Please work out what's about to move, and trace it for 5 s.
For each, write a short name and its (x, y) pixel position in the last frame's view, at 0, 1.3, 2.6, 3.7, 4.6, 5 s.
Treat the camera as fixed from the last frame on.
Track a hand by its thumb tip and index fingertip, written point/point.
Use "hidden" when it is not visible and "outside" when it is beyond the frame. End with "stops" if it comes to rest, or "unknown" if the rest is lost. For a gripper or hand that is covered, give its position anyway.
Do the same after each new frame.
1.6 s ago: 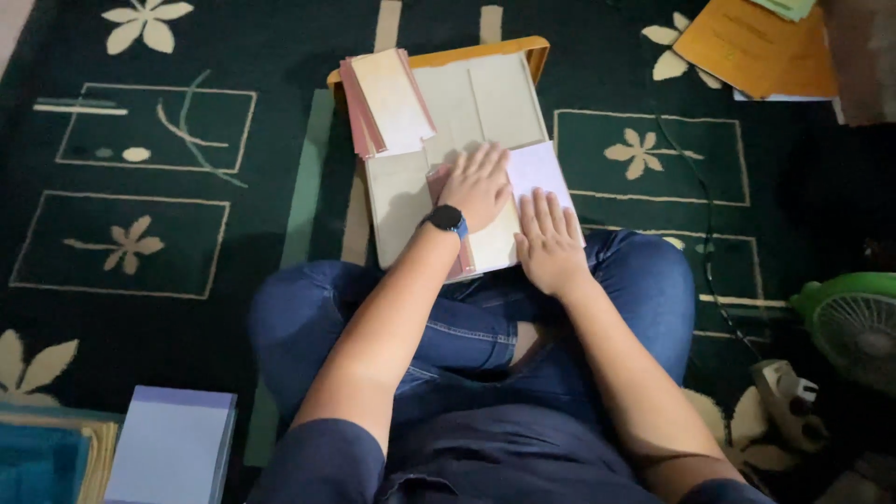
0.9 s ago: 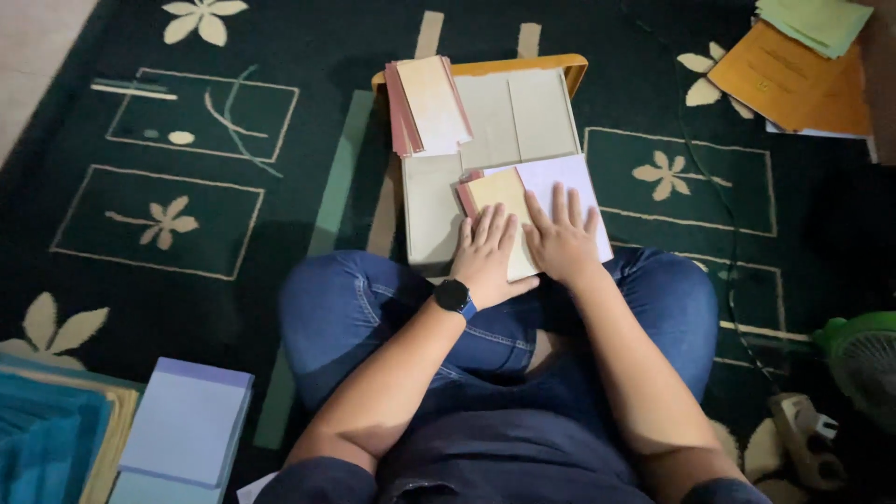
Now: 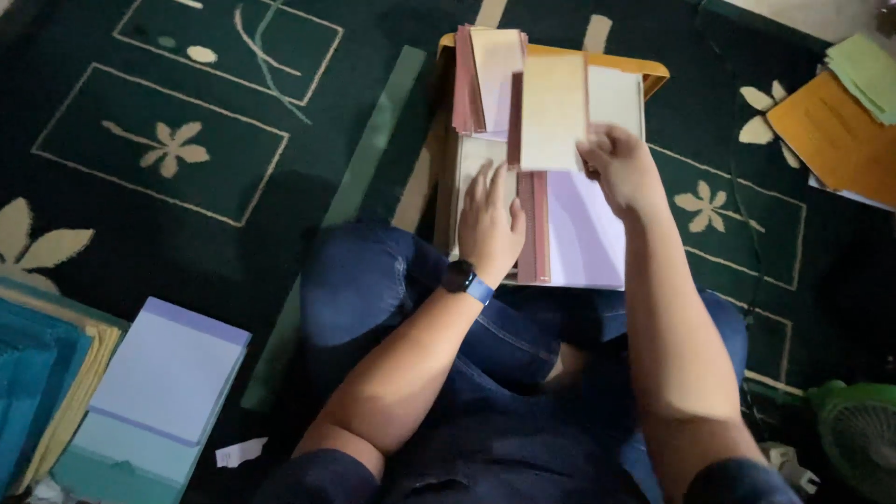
cream card with pink border: (549, 112) (505, 79) stops
cream card with pink border: (577, 231) (604, 219) (586, 220) (570, 220) stops
left hand: (511, 201)/(506, 164) (613, 253)/(615, 219) (573, 211)/(576, 174) (581, 233)/(577, 194) (575, 229)/(567, 189) (572, 229)/(566, 189)
right hand: (578, 147)/(579, 133) (649, 248)/(661, 240) (610, 259)/(602, 246) (597, 233)/(590, 193) (582, 223)/(588, 187) (582, 230)/(589, 192)

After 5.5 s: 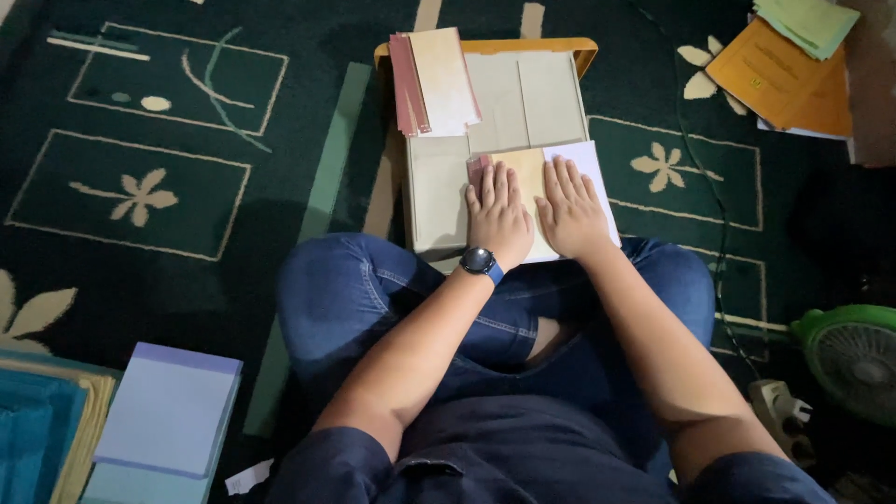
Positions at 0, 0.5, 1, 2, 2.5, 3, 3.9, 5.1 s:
cream card with pink border: (515, 203) (518, 204) (522, 211) (519, 204) (468, 45) (433, 79) stops
cream card with pink border: (582, 160) (582, 160) (582, 160) (582, 160) (582, 160) (582, 160) (542, 199) (560, 188)
left hand: (521, 207)/(512, 172) (521, 211)/(514, 175) (551, 184)/(551, 152) (537, 237)/(539, 233) (499, 223)/(491, 207) (505, 220)/(493, 200) (537, 213)/(517, 176) (560, 231)/(555, 213)
right hand: (536, 201)/(546, 166) (557, 224)/(565, 187) (560, 232)/(568, 197) (575, 220)/(569, 204) (509, 86)/(509, 73) (470, 107)/(477, 98) (590, 196)/(602, 190) (634, 180)/(578, 195)

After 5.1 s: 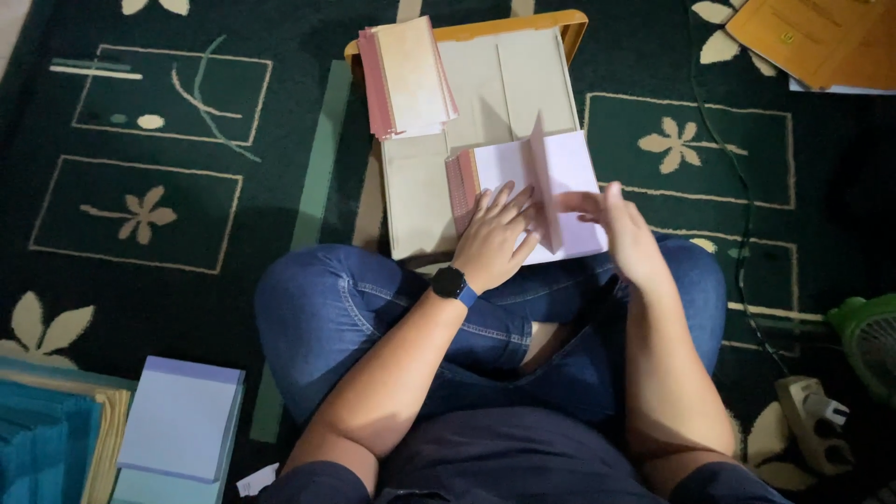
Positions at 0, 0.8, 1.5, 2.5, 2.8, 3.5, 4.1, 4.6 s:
cream card with pink border: (536, 189) (490, 203) (476, 212) (486, 215) (486, 213) (484, 213) (501, 208) (498, 204)
left hand: (541, 234)/(538, 213) (508, 214)/(508, 184) (508, 215)/(499, 179) (503, 216)/(492, 177) (502, 214)/(489, 176) (501, 216)/(487, 177) (519, 190)/(540, 160) (516, 230)/(510, 190)
right hand: (608, 181)/(554, 197) (544, 219)/(539, 214) (518, 204)/(521, 164) (512, 205)/(522, 164) (510, 200)/(521, 160) (511, 176)/(528, 142) (541, 208)/(569, 171) (538, 206)/(549, 170)

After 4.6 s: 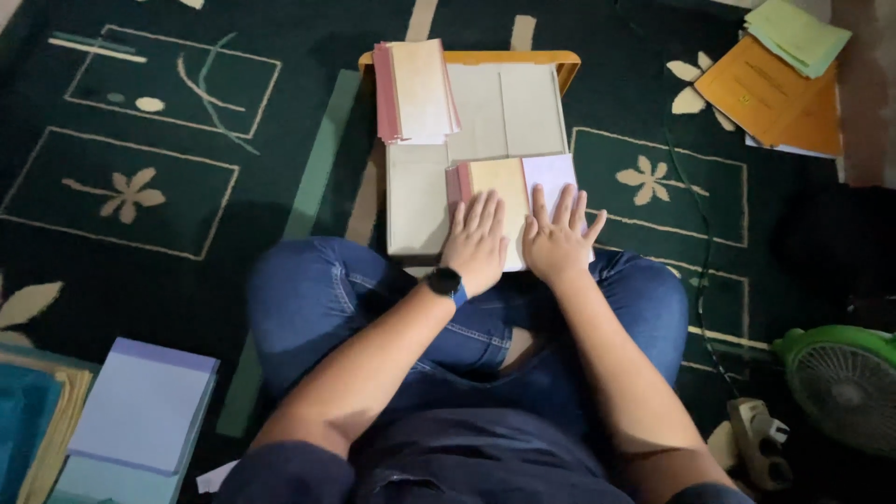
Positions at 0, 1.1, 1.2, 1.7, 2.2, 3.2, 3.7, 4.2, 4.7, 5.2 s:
cream card with pink border: (494, 210) (490, 211) (492, 211) (455, 160) (414, 87) stops
cream card with pink border: (550, 172) (550, 172) (550, 172) (550, 172) (550, 172) (527, 206) (524, 204) (521, 202) (492, 209) (489, 214)
left hand: (505, 239)/(502, 202) (483, 222)/(459, 193) (483, 222)/(469, 195) (429, 175)/(415, 167) (399, 176)/(391, 160) (511, 229)/(493, 187) (510, 239)/(533, 220) (512, 236)/(519, 227) (505, 219)/(504, 188) (495, 215)/(485, 182)
right hand: (527, 219)/(539, 188) (517, 205)/(523, 207) (515, 206)/(521, 206) (491, 194)/(497, 164) (436, 95)/(457, 81) (564, 225)/(590, 203) (572, 220)/(588, 208) (568, 210)/(535, 209) (532, 235)/(525, 226) (532, 237)/(518, 202)

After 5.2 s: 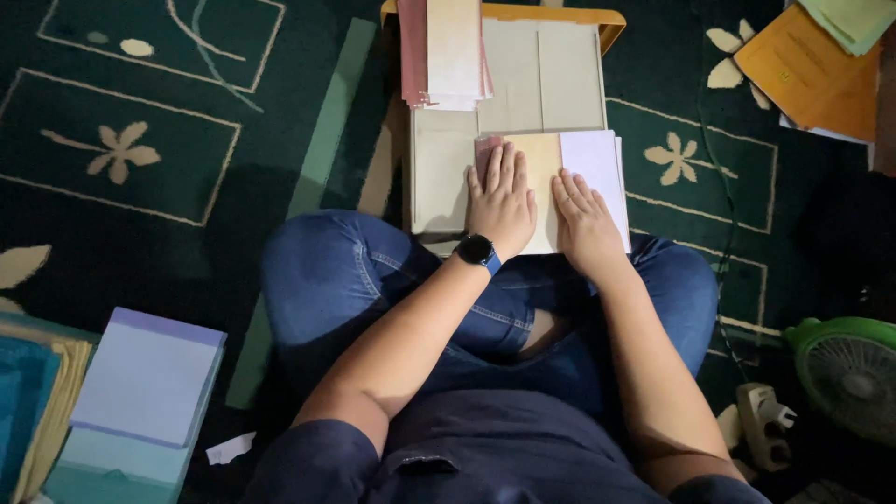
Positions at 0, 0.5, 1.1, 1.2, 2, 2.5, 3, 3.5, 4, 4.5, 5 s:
cream card with pink border: (526, 192) (526, 193) (528, 196) (528, 195) (522, 196) (525, 194) (527, 192) (529, 192) (526, 187) (524, 197) (513, 216)
left hand: (531, 193)/(522, 156) (528, 193)/(522, 155) (527, 193)/(521, 156) (528, 194)/(522, 158) (528, 193)/(531, 160) (526, 192)/(522, 155) (526, 192)/(522, 155) (526, 191)/(526, 153) (568, 198)/(588, 181) (554, 194)/(562, 170) (548, 210)/(522, 149)
right hand: (566, 217)/(554, 179) (563, 202)/(550, 165) (545, 201)/(551, 161) (546, 200)/(551, 159) (537, 195)/(546, 155) (537, 197)/(550, 158) (534, 200)/(545, 160) (550, 191)/(567, 154) (583, 192)/(603, 161) (599, 203)/(603, 167) (554, 200)/(560, 194)

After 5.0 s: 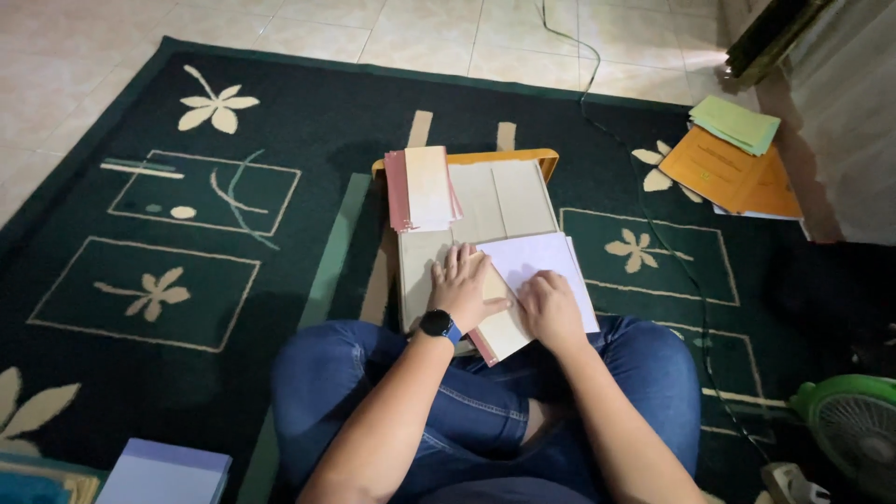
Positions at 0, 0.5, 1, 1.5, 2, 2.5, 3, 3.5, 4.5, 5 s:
cream card with pink border: (490, 311) (489, 307) (502, 250) (423, 171) (428, 184) stops
cream card with pink border: (532, 262) (532, 262) (532, 262) (532, 262) (532, 262) (526, 281) (531, 281) (524, 275) (536, 276) (515, 280)
left hand: (514, 301)/(487, 255) (462, 265)/(468, 257) (476, 258)/(473, 264) (404, 235)/(380, 219) (430, 239)/(421, 223) (542, 312)/(542, 284) (547, 314)/(548, 286) (522, 274)/(526, 298) (545, 284)/(537, 283) (515, 293)/(521, 276)
right hand: (523, 294)/(527, 289) (510, 301)/(523, 279) (531, 254)/(525, 260) (442, 176)/(443, 180) (466, 222)/(468, 206) (585, 314)/(595, 298) (585, 308)/(597, 288) (537, 326)/(529, 289) (567, 316)/(545, 282) (546, 312)/(539, 294)

